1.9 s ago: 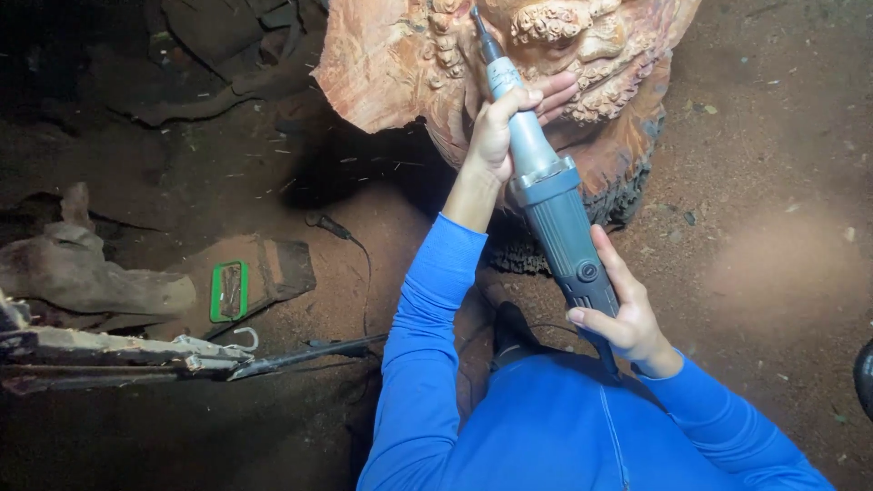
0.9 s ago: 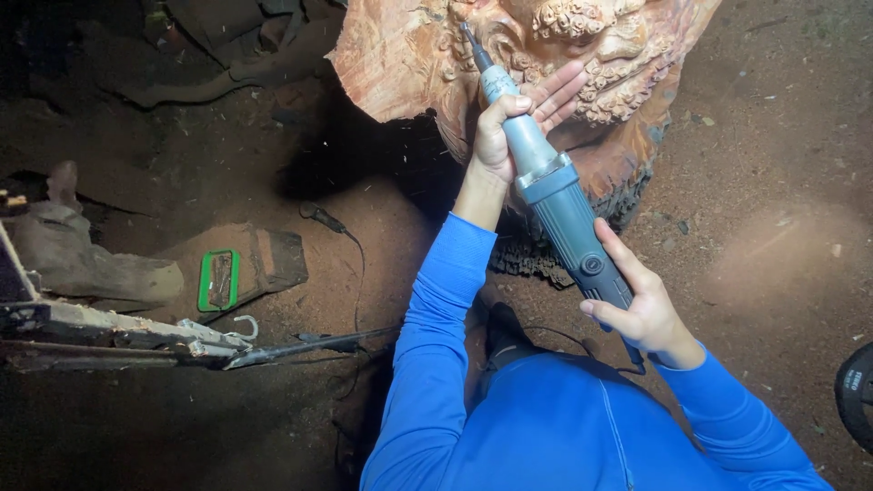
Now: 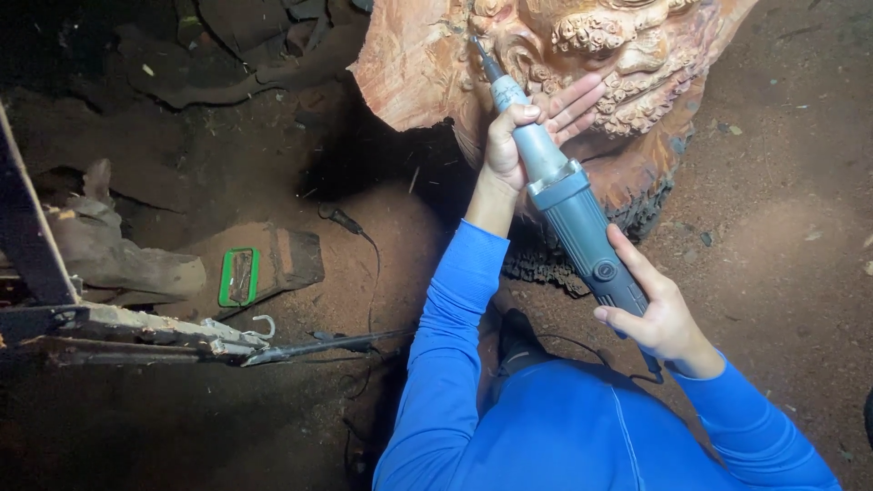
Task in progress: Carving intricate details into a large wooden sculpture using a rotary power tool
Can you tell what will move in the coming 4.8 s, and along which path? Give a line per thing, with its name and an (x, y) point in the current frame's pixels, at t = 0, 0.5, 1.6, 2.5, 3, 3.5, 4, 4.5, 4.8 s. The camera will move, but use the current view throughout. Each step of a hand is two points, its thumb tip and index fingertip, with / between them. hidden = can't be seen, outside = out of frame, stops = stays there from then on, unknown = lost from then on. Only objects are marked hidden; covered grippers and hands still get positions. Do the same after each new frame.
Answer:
teal and silver rotary die grinder: (559, 190) (564, 190) (606, 291) (569, 185) (560, 184) (567, 183) (566, 193) (572, 195) (575, 194)
left hand: (541, 113)/(538, 124) (546, 112)/(540, 124) (585, 220)/(604, 209) (580, 82)/(582, 100) (571, 93)/(570, 100) (576, 96)/(572, 100) (573, 103)/(579, 106) (576, 106)/(611, 82) (579, 103)/(604, 89)
right hand: (599, 310)/(612, 231) (602, 310)/(619, 231) (664, 407)/(659, 316) (583, 320)/(621, 241) (570, 317)/(608, 239) (585, 314)/(621, 234) (584, 324)/(619, 242) (594, 326)/(626, 242) (597, 327)/(629, 242)

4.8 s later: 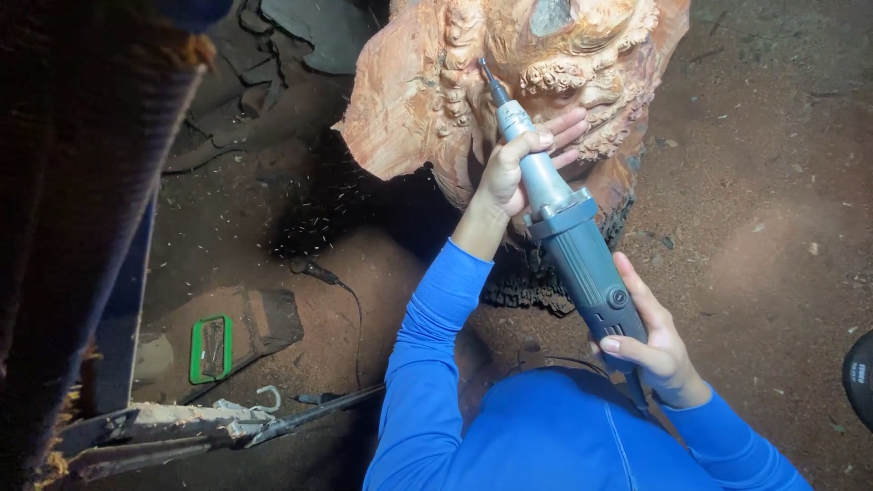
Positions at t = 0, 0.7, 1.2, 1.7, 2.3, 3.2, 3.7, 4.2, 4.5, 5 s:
teal and silver rotary die grinder: (562, 220) (561, 221) (563, 218) (563, 212) (560, 214) (566, 222) (555, 213) (539, 197) (540, 199) (552, 206)
left hand: (552, 138)/(572, 124) (553, 142)/(579, 112) (556, 137)/(578, 116) (556, 128)/(551, 132) (557, 129)/(552, 132) (568, 136)/(579, 118) (540, 126)/(558, 116) (523, 114)/(523, 110) (519, 121)/(520, 124) (535, 129)/(553, 107)
right hand: (606, 344)/(619, 257) (605, 344)/(619, 260) (604, 342)/(622, 257) (599, 338)/(617, 253) (593, 339)/(615, 258) (593, 348)/(619, 267) (604, 330)/(618, 249) (581, 316)/(593, 235) (587, 316)/(597, 233) (600, 322)/(610, 240)

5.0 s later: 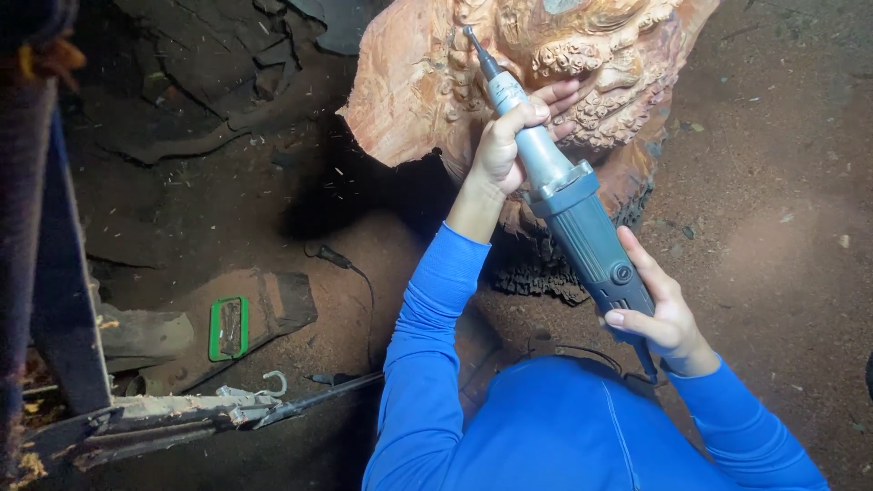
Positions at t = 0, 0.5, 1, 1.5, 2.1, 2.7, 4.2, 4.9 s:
teal and silver rotary die grinder: (565, 194) (569, 193) (568, 207) (572, 214) (575, 213) (578, 209) (568, 206) (573, 215)
left hand: (549, 112)/(569, 88) (563, 107)/(574, 92) (571, 119)/(592, 96) (578, 124)/(593, 98) (576, 124)/(597, 93) (579, 117)/(594, 95) (568, 120)/(585, 99) (575, 126)/(597, 96)
right hand: (611, 315)/(625, 230) (613, 320)/(628, 231) (586, 330)/(617, 251) (586, 336)/(623, 259) (597, 337)/(628, 255) (596, 334)/(630, 252) (585, 328)/(615, 251) (590, 336)/(621, 256)

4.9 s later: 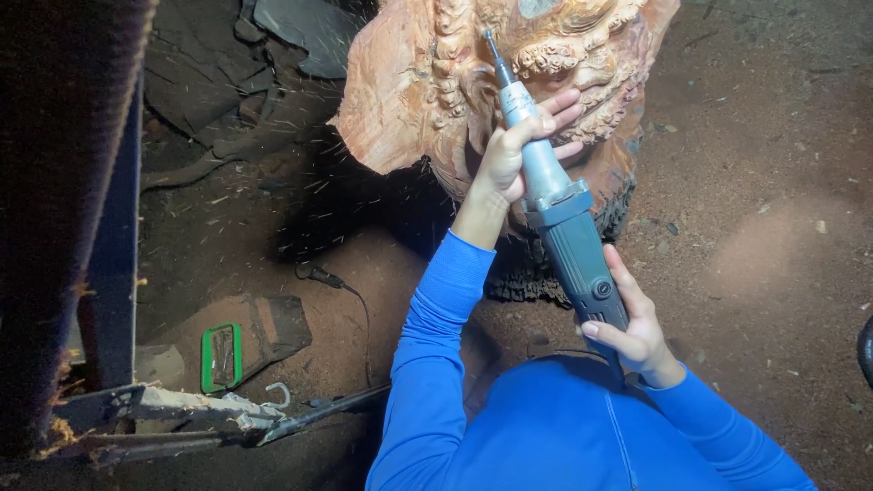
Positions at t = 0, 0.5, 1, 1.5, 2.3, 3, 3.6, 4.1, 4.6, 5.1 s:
teal and silver rotary die grinder: (559, 209) (555, 203) (563, 210) (572, 209) (578, 208) (577, 212) (567, 206) (555, 194) (554, 192) (588, 302)
left hand: (554, 124)/(573, 96) (543, 125)/(571, 98) (551, 129)/(573, 108) (568, 121)/(584, 93) (574, 121)/(588, 90) (571, 126)/(586, 93) (560, 120)/(579, 94) (542, 112)/(545, 115) (539, 107)/(537, 117) (548, 244)/(567, 226)
right hand: (585, 326)/(608, 246) (589, 322)/(610, 243) (595, 324)/(616, 249) (593, 331)/(624, 251) (603, 330)/(633, 251) (603, 332)/(628, 253) (595, 324)/(620, 245) (587, 315)/(609, 236) (583, 310)/(605, 232) (626, 407)/(636, 334)

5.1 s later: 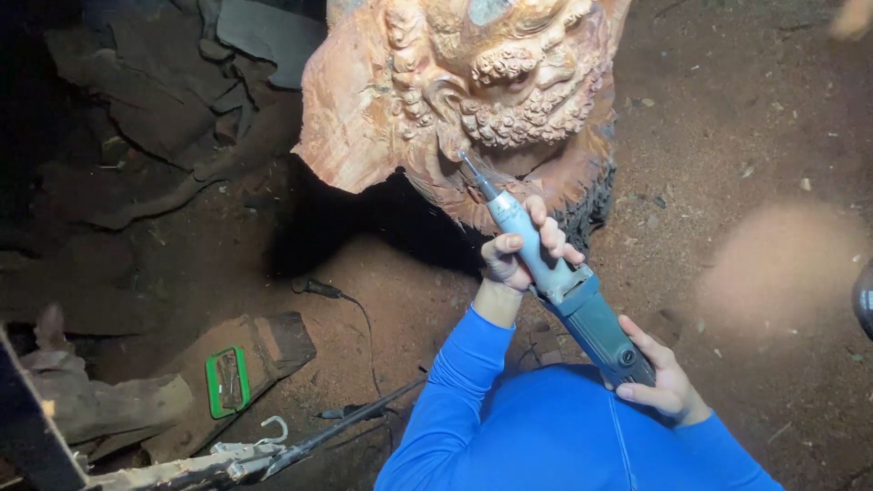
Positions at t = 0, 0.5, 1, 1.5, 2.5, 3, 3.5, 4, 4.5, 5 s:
teal and silver rotary die grinder: (570, 293) (641, 316) (724, 329) (749, 335) (546, 208) (543, 210) (537, 212) (530, 208) (526, 204) (526, 194)
left hand: (522, 242)/(539, 222) (612, 261)/(629, 247) (698, 276)/(714, 263) (720, 278)/(729, 271) (524, 119)/(538, 87) (513, 131)/(536, 87) (505, 134)/(532, 92) (498, 133)/(529, 89) (496, 128)/(493, 129) (496, 115)/(505, 121)
right hand: (620, 391)/(623, 317) (708, 410)/(692, 333) (808, 425)/(772, 340) (837, 429)/(795, 342) (590, 325)/(610, 245) (590, 324)/(607, 245) (581, 326)/(598, 250) (580, 321)/(592, 244) (575, 318)/(589, 240) (576, 310)/(589, 231)

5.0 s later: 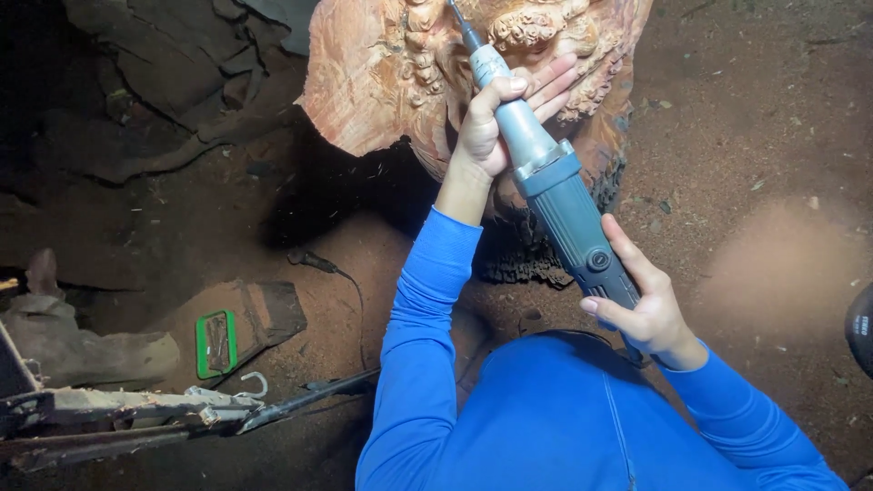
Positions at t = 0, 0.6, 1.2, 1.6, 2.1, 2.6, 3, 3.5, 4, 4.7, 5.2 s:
teal and silver rotary die grinder: (547, 173) (552, 188) (553, 197) (559, 194) (559, 199) (567, 216) (612, 231) (746, 235) (677, 205) (616, 201) (660, 224)
left hand: (525, 86)/(534, 93) (532, 102)/(563, 62) (532, 112)/(562, 64) (551, 101)/(570, 59) (550, 109)/(567, 60) (569, 122)/(579, 109) (587, 151)/(603, 128) (710, 160)/(722, 144) (647, 105)/(646, 97) (585, 114)/(594, 108) (614, 162)/(633, 153)
right hand: (586, 299)/(609, 218) (585, 310)/(609, 234) (585, 318)/(611, 241) (582, 316)/(614, 240) (580, 318)/(613, 245) (577, 327)/(607, 261) (661, 335)/(662, 261) (826, 334)/(793, 250) (749, 316)/(735, 227) (666, 310)/(663, 227) (722, 323)/(702, 243)

